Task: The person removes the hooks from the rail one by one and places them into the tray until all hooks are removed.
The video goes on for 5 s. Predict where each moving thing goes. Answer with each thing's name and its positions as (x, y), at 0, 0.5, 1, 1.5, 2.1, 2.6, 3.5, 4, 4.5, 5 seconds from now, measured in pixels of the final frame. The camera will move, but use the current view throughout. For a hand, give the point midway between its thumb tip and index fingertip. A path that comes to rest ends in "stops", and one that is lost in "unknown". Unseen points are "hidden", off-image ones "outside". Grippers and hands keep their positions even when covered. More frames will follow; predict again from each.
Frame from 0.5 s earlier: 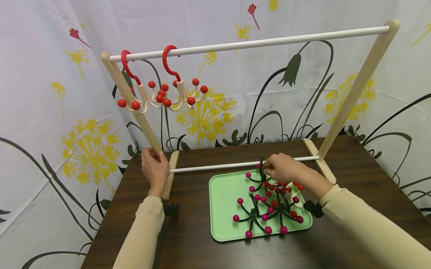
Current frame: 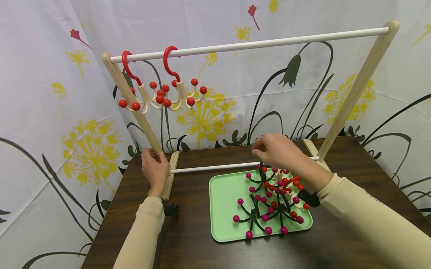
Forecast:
red and cream hook with red balls: (180, 87) (180, 87) (196, 85) (221, 84) (228, 83) (232, 78) (240, 119) (221, 186) (220, 210) (222, 215)
right hand: (243, 153) (196, 112) (191, 101) (212, 90) (219, 90) (224, 85) (228, 125) (210, 184) (210, 208) (212, 213)

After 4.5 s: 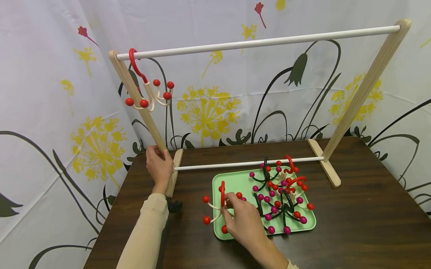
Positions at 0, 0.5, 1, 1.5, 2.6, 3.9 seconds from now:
red and cream hook with red balls: (224, 208) (226, 214) (227, 216) stops
red and cream hook with red balls: (148, 87) (148, 87) (148, 87) (148, 87) (148, 87) (180, 84)
right hand: (214, 206) (216, 211) (217, 215) (218, 213) (190, 142) (175, 90)

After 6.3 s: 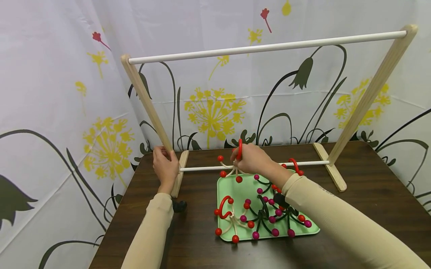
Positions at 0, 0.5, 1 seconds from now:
red and cream hook with red balls: (237, 162) (239, 179) (241, 187)
right hand: (226, 162) (228, 178) (231, 183)

